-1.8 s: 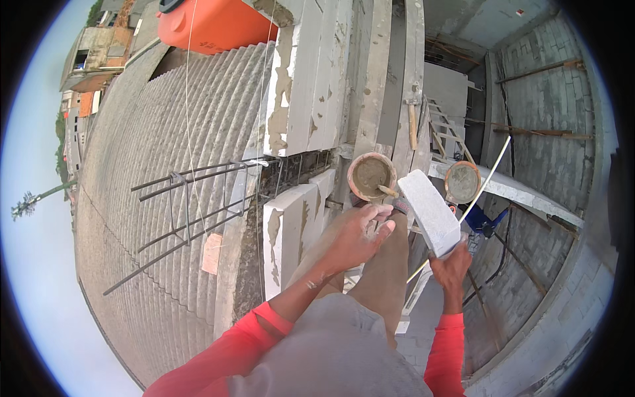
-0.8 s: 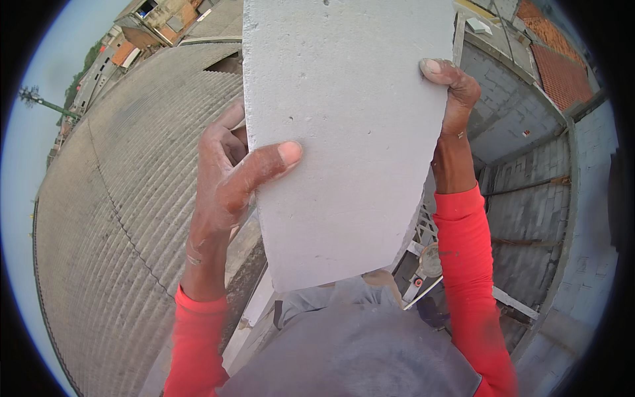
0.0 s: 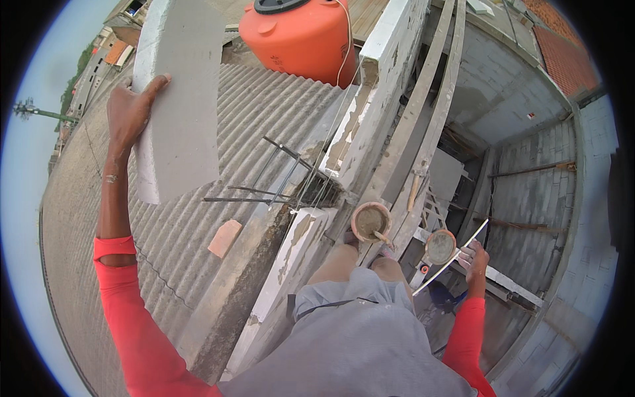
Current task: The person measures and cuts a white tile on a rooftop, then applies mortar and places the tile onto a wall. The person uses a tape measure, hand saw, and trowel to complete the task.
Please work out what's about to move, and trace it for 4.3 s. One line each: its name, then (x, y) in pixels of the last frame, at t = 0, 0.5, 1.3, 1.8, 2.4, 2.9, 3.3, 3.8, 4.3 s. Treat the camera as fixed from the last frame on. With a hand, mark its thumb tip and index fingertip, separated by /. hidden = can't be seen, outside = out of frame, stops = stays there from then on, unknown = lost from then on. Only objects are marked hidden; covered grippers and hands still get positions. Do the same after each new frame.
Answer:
large white block: (181, 99) (307, 75) (323, 95) (329, 98) (333, 105) (340, 112) (343, 116) stops
left hand: (166, 78)/(145, 88) (313, 62)/(284, 63) (331, 84)/(298, 74) (338, 90)/(305, 78) (342, 100)/(312, 83) (345, 105)/(319, 96) (350, 112)/(324, 97) stops
right hand: (476, 241)/(471, 244) (408, 346)/(406, 349) (389, 345)/(386, 345) (385, 342)/(382, 343) (382, 343)/(379, 344) (380, 346)/(377, 347) (380, 343)/(377, 344) (390, 334)/(388, 335) (395, 332)/(393, 333)

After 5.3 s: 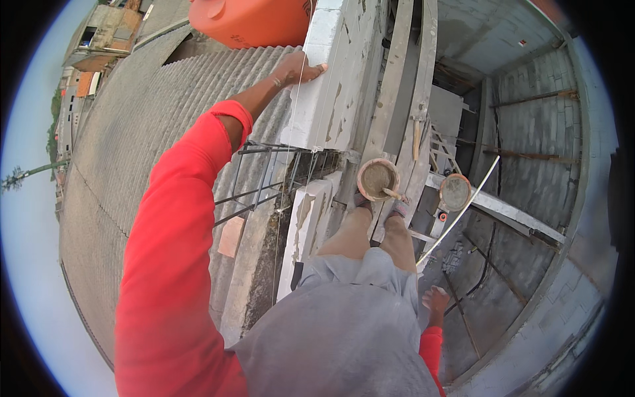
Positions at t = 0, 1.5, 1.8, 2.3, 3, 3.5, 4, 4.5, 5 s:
large white block: (316, 97) (318, 82) (317, 81) (315, 81) (291, 130) (291, 130) (291, 130) hidden hidden
left hand: (327, 69)/(300, 74) (329, 68)/(305, 67) (327, 69)/(305, 71) (324, 64)/(300, 66) (182, 271)/(191, 272) (241, 251)/(227, 252) (236, 251)/(226, 252) (226, 260)/(213, 261) (225, 261)/(213, 260)
right hand: (434, 288)/(431, 288) (434, 286)/(431, 286) (433, 281)/(430, 281) (429, 285)/(427, 284) (438, 218)/(437, 219) (421, 242)/(420, 243) (400, 217)/(405, 217) (383, 199)/(386, 197) (384, 195)/(390, 193)

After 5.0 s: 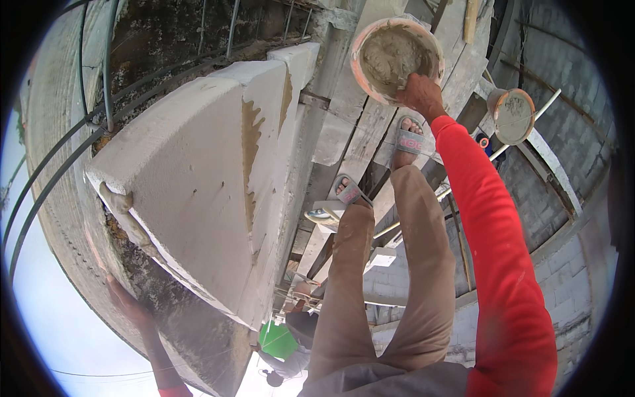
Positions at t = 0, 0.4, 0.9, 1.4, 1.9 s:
wooden-handled trowel: (406, 75) (437, 120) (185, 301) (197, 304) (158, 262)
left hand: (114, 281)/(108, 272) (116, 262)/(113, 260) (117, 258)/(118, 255) stops
right hand: (407, 95)/(417, 91) (454, 147)/(465, 126) (264, 287)/(223, 269) (234, 289)/(214, 279) (280, 250)/(187, 214)

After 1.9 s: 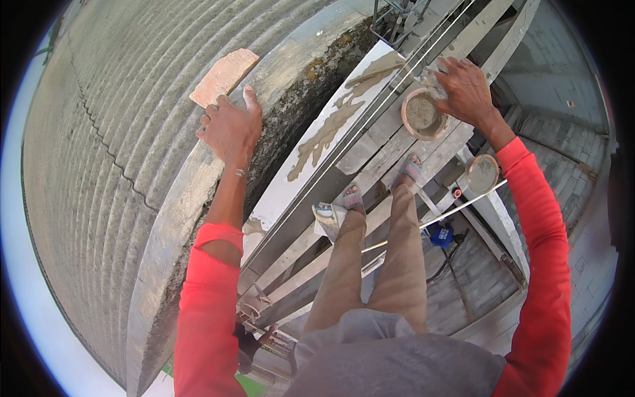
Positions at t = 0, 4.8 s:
small white block piece: (326, 224) (347, 199)
right hand: (438, 99)/(434, 77) (358, 194)/(363, 189)

